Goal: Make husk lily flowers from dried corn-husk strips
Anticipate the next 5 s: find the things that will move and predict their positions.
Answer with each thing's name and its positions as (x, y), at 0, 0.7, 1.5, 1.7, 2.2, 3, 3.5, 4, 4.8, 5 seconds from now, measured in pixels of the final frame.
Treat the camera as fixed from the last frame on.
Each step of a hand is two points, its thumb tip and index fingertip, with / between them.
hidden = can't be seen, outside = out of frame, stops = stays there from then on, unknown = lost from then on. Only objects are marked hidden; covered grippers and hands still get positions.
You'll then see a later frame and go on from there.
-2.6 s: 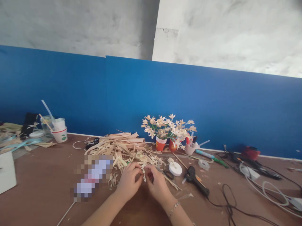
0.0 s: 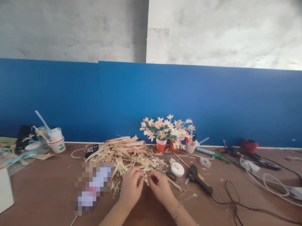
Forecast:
left hand: (141, 177)/(144, 179) (145, 175)/(145, 178) (148, 181)/(148, 179) (148, 179)/(149, 183) (150, 181)/(149, 186) stops
right hand: (150, 178)/(148, 181) (144, 182)/(147, 186) (148, 176)/(149, 181) (148, 176)/(149, 182) (148, 176)/(150, 182) (151, 175)/(148, 175) (149, 177)/(153, 181) (148, 178)/(149, 179) (147, 179)/(152, 183) (156, 166)/(157, 173)

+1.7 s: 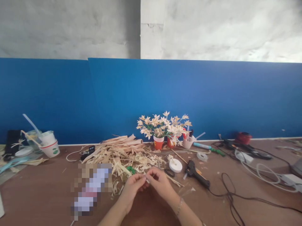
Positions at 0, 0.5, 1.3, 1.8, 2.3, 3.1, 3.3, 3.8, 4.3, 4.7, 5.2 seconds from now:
black hot glue gun: (194, 173) (194, 173) (194, 173) (194, 173) (194, 173) (194, 173) (194, 173) (192, 170) (201, 163) (198, 164) (163, 177)
right hand: (146, 174)/(148, 180) (146, 174)/(149, 180) (149, 173)/(146, 174) (147, 175)/(151, 179) (146, 176)/(148, 177) (146, 177)/(151, 181) (154, 164)/(155, 171) (201, 178)/(198, 170) (200, 169)/(200, 165) (204, 173)/(201, 165) (162, 179)/(163, 180)

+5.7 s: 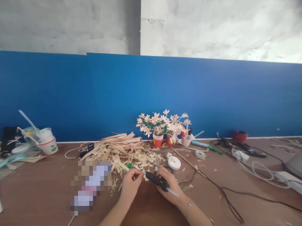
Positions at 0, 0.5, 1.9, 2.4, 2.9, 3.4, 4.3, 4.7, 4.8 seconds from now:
black hot glue gun: (157, 180) (156, 181) (157, 181) (162, 181) (195, 171) (198, 175) stops
right hand: (159, 184)/(158, 183) (159, 184)/(158, 183) (160, 183)/(158, 182) (168, 185)/(166, 179) (198, 174)/(197, 169) (151, 178)/(150, 179) (151, 174)/(148, 177) stops

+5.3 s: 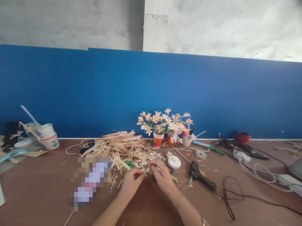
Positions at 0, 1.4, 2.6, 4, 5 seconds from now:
right hand: (153, 167)/(149, 165) (149, 170)/(151, 174) (171, 181)/(169, 178) (149, 187)/(148, 184) (146, 186)/(146, 183)

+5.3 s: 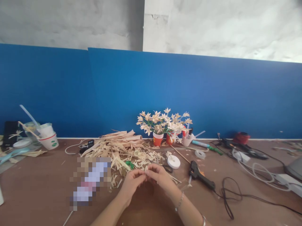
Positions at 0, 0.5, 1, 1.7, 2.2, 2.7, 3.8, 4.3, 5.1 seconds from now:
black hot glue gun: (198, 174) (198, 174) (198, 174) (195, 171) (204, 160) hidden (154, 180) (154, 181) (153, 183)
small corn-husk flower piece: (146, 170) (147, 172) (147, 172) (146, 169) (130, 159) (139, 165) (142, 168) (142, 169) (142, 171)
left hand: (147, 175)/(147, 177) (148, 177)/(147, 180) (148, 176)/(147, 179) (147, 173)/(146, 175) (131, 161)/(130, 160) (140, 166)/(139, 168) (141, 169)/(141, 171) (143, 170)/(142, 173) (143, 171)/(142, 174)
right hand: (145, 171)/(148, 174) (146, 171)/(150, 176) (147, 169)/(148, 176) (204, 175)/(200, 170) (203, 166)/(204, 160) unknown

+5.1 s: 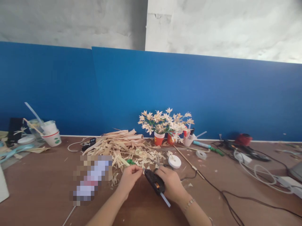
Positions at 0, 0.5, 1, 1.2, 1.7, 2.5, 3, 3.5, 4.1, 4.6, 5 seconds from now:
black hot glue gun: (155, 181) (155, 180) (166, 172) (188, 169) (196, 173) stops
small corn-husk flower piece: (143, 170) (144, 170) (143, 170) (140, 165) (139, 165) (140, 166) (143, 168) (144, 168) (143, 168) (143, 167) (140, 167)
left hand: (144, 170)/(143, 173) (144, 170)/(143, 173) (143, 170)/(143, 172) (140, 166)/(140, 168) (139, 165)/(139, 167) (140, 166)/(140, 168) (142, 169)/(143, 172) (142, 170)/(143, 172) (142, 170)/(143, 173) (143, 168)/(142, 171) (141, 166)/(140, 167)
right hand: (158, 181)/(156, 180) (158, 181)/(156, 179) (167, 176)/(166, 170) (191, 175)/(190, 170) (186, 180)/(185, 182) (146, 167)/(144, 168) (145, 166)/(145, 167) (145, 166)/(145, 167) (145, 167)/(144, 168) (145, 166)/(144, 163) (140, 172)/(141, 173)

